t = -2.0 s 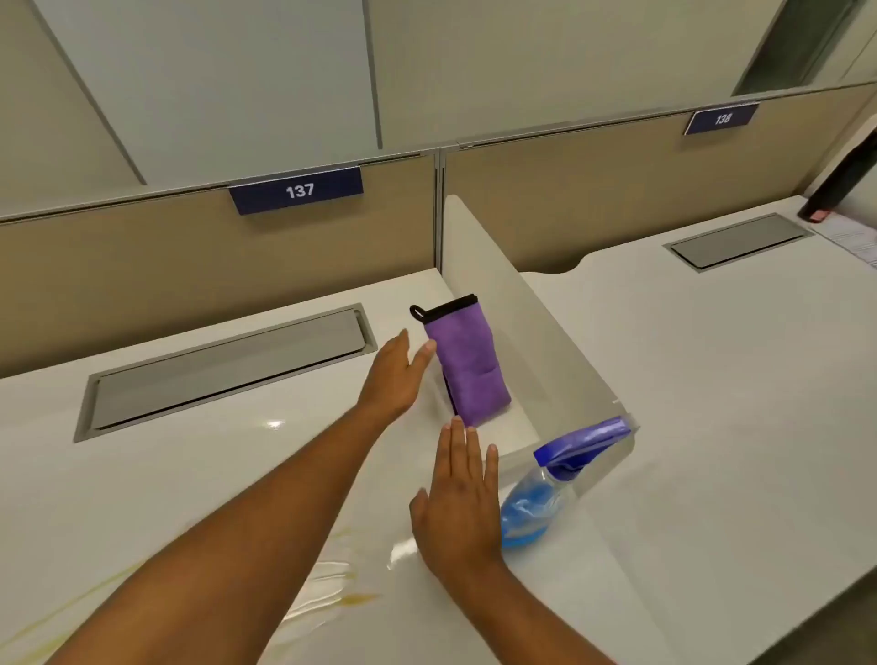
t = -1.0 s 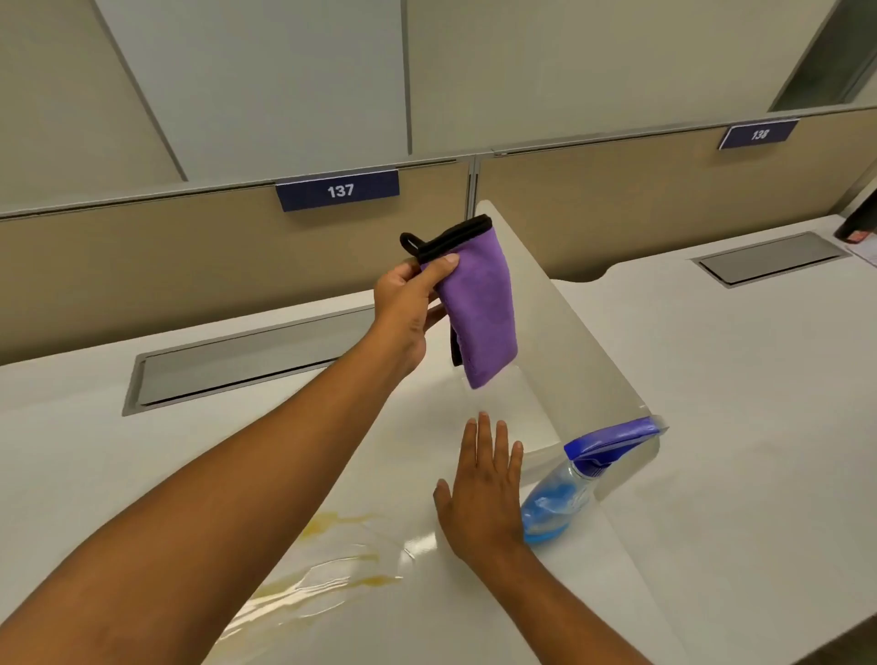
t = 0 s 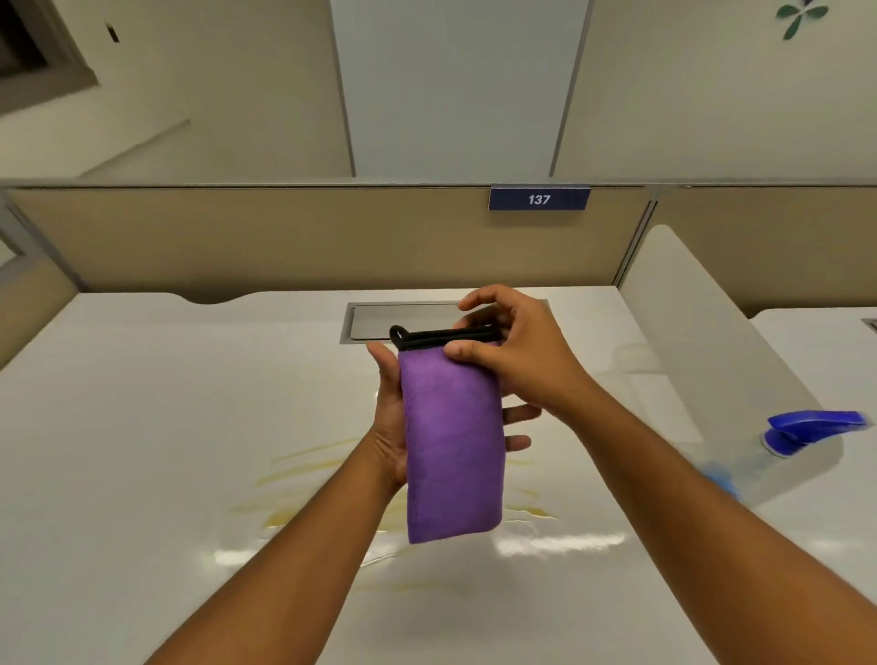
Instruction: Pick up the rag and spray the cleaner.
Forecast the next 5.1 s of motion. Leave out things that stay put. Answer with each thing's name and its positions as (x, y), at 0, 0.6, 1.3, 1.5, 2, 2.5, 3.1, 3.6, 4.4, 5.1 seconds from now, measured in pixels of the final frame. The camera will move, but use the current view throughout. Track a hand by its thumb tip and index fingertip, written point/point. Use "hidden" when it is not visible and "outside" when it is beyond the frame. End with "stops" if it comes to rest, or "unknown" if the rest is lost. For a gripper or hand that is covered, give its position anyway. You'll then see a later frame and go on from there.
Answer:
purple rag with black trim: (452, 435) (475, 452) (506, 452) (540, 450) (558, 424) (444, 397) (417, 388) (402, 382) (431, 397) (599, 448)
blue cleaner spray bottle: (758, 458) (758, 458) (723, 470) (718, 471) (665, 489) (523, 497) (509, 515) (528, 516) (598, 514) (715, 472)
left hand: (402, 342)/(520, 361) (468, 370)/(536, 394) (499, 375)/(565, 398) (533, 370)/(595, 397) (550, 345)/(607, 368) (440, 320)/(504, 332) (405, 312)/(470, 320) (378, 302)/(450, 308) (402, 318)/(468, 321) (579, 375)/(628, 391)
right hand: (447, 350)/(462, 310) (716, 495)/(794, 497) (741, 426)/(796, 416) (740, 417)/(785, 411) (661, 387)/(661, 406) (454, 384)/(473, 413) (428, 399)/(449, 431) (454, 404)/(469, 436) (588, 432)/(590, 414) (763, 414)/(767, 394)

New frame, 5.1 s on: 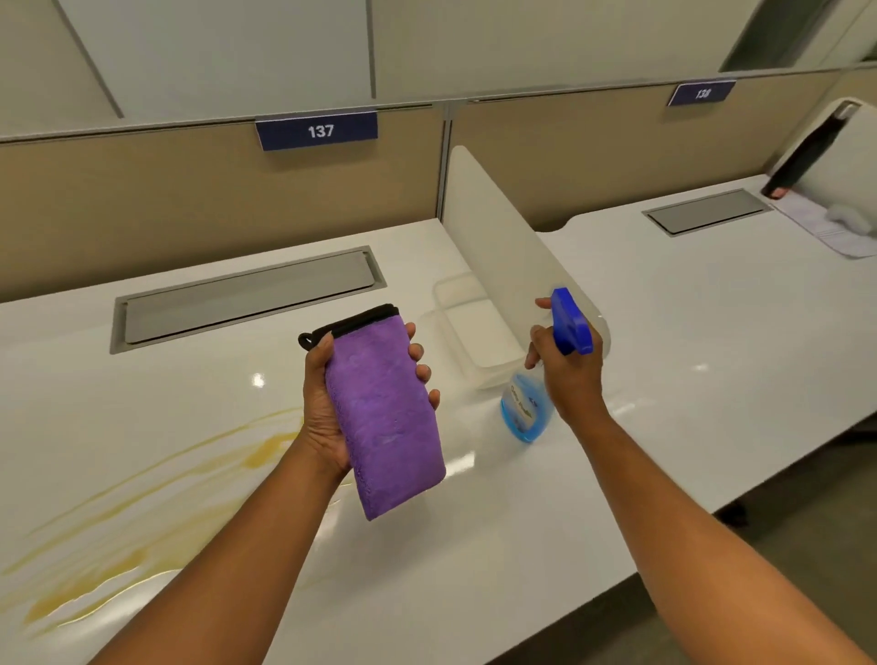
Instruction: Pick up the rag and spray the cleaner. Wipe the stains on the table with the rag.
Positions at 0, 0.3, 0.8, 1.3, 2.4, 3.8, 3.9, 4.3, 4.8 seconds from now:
purple rag with black trim: (384, 411) (411, 401) (383, 412) (248, 499) (250, 505) (113, 569) (143, 610) (177, 459) (140, 609)
blue cleaner spray bottle: (543, 377) (548, 377) (551, 381) (540, 396) stops
left hand: (351, 336)/(420, 336) (383, 328)/(442, 333) (353, 336)/(420, 337) (229, 426)/(283, 432) (225, 530)/(216, 542) outside outside outside outside
right hand: (538, 327)/(544, 306) (545, 331)/(550, 307) (526, 356)/(562, 309) (242, 609)/(264, 520) (277, 476)/(265, 450) (69, 612)/(42, 584) (106, 663)/(73, 635) (132, 476)/(119, 451) (109, 652)/(72, 642)

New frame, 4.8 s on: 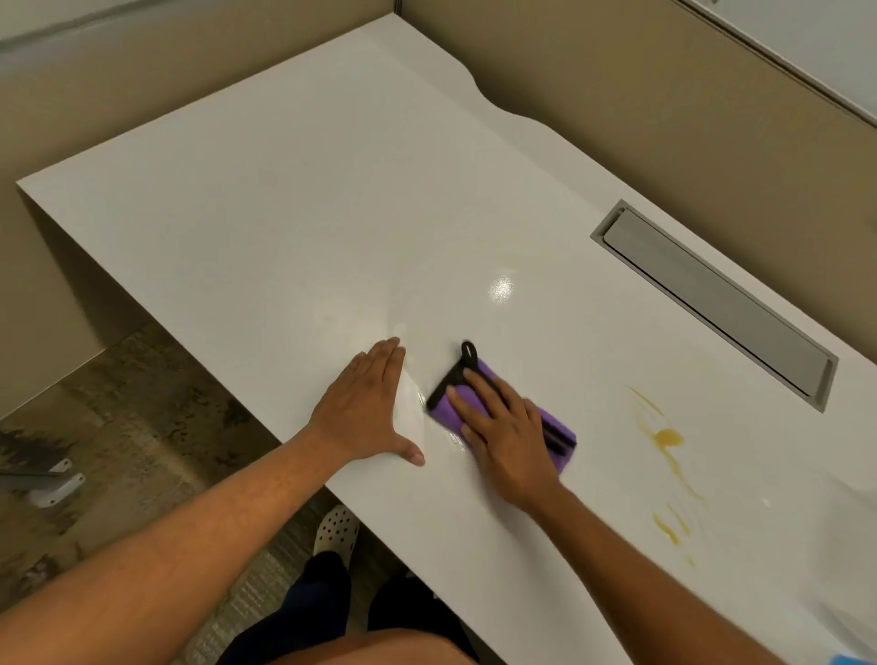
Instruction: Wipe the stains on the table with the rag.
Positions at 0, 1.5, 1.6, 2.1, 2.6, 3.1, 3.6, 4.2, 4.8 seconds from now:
purple rag with black trim: (500, 424) (663, 414) (677, 424) (653, 619) (608, 509) (714, 549) (570, 544) (491, 364) (606, 383)
left hand: (435, 456)/(398, 337) (440, 465)/(422, 349) (441, 474)/(457, 374) (500, 556)/(534, 448) (496, 549)/(514, 449) (500, 532)/(514, 445) (465, 504)/(471, 427) (451, 497)/(455, 422) (451, 497)/(455, 422)
right hand: (469, 424)/(457, 392) (635, 396)/(640, 368) (649, 403)/(658, 378) (624, 589)/(637, 546) (574, 493)/(586, 455) (692, 509)/(711, 486) (534, 533)/(540, 488) (456, 361)/(456, 329) (580, 365)/(592, 340)

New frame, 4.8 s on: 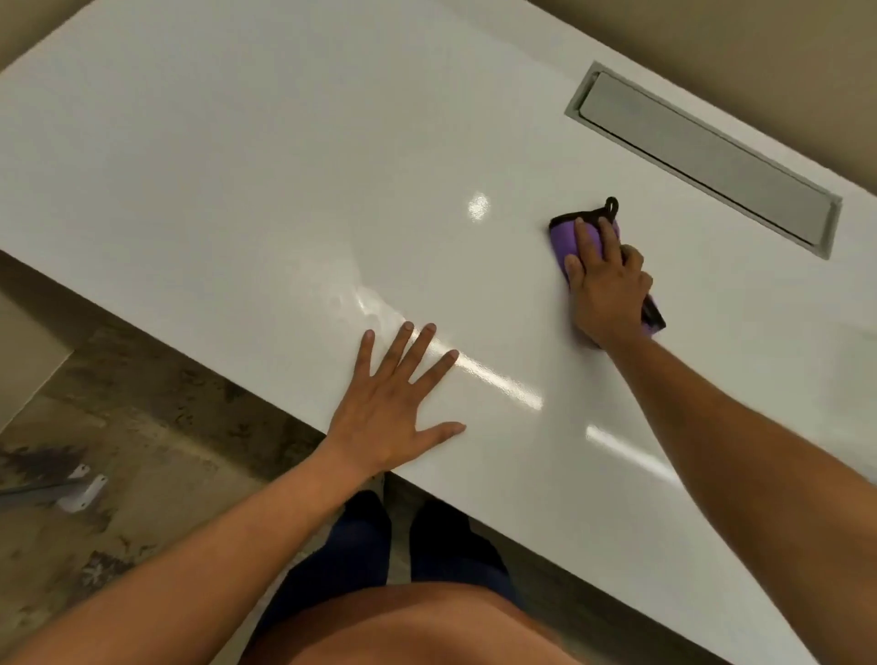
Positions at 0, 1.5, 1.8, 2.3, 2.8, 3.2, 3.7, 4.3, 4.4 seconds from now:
purple rag with black trim: (603, 274) (763, 419) (589, 319) (644, 292) (420, 265) (553, 429) (682, 505) (716, 521) (706, 485)
left hand: (461, 421)/(450, 346) (459, 423)/(450, 347) (460, 421)/(450, 347) (459, 419)/(449, 345) (449, 399)/(424, 326) (446, 399)/(414, 324) (447, 402)/(425, 329) (450, 412)/(442, 343) (453, 412)/(441, 343)
right hand: (573, 261)/(582, 231) (744, 382)/(772, 367) (556, 307)/(565, 274) (610, 275)/(620, 248) (398, 296)/(370, 276) (526, 459)/(494, 434) (656, 468)/(677, 443) (691, 485)/(718, 463) (680, 446)/(705, 426)

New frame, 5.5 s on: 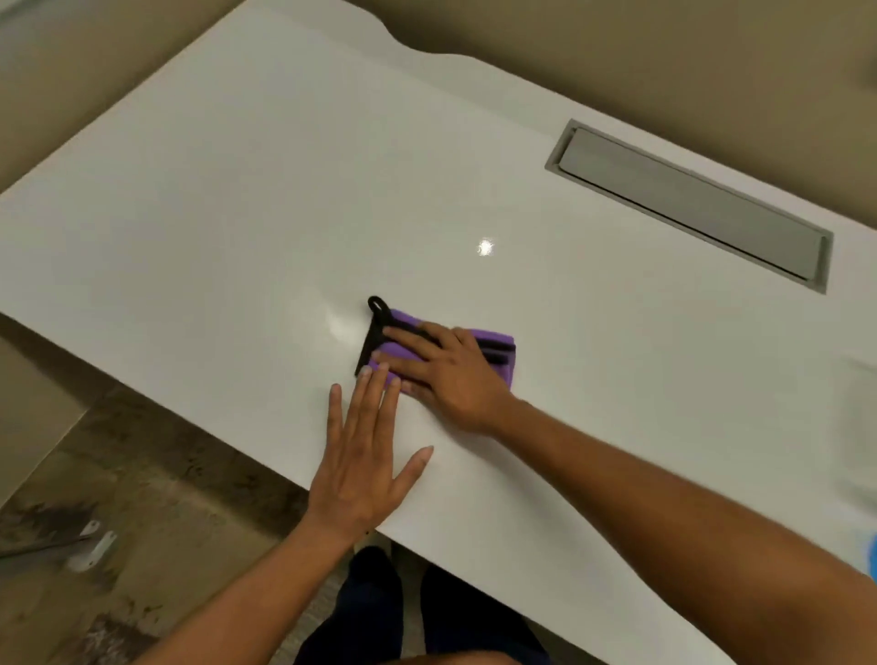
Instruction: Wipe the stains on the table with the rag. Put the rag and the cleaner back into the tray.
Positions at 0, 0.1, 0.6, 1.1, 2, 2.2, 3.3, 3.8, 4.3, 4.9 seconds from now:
purple rag with black trim: (438, 354) (479, 390) (621, 307) (653, 564) (530, 441) (521, 483) (646, 548) outside outside outside
left hand: (424, 439)/(386, 376) (426, 442)/(387, 376) (436, 453)/(412, 382) (433, 455)/(410, 388) (430, 447)/(413, 382) (433, 453)/(419, 385) (598, 411)/(621, 429) outside outside outside
right hand: (400, 381)/(381, 354) (438, 415)/(417, 384) (580, 300)/(582, 274) (596, 555)/(592, 505) (479, 441)/(478, 397) (472, 472)/(472, 424) (666, 442)/(653, 416) outside outside outside

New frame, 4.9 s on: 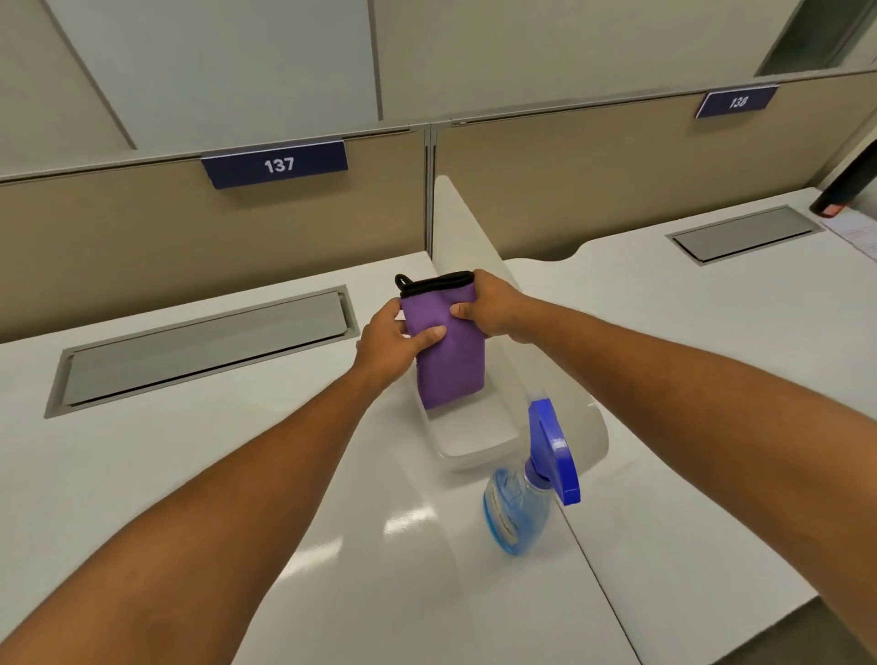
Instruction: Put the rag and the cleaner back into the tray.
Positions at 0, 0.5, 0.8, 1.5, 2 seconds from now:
blue cleaner spray bottle: (528, 487) (528, 487) (528, 487) (525, 486) (509, 359)
left hand: (450, 324)/(420, 305) (425, 326)/(411, 308) (417, 329)/(408, 318) (404, 374)/(396, 368) (410, 393)/(403, 380)
right hand: (450, 305)/(454, 288) (455, 296)/(465, 253) (580, 364)/(558, 316) (508, 537)/(516, 463) (463, 378)/(511, 340)

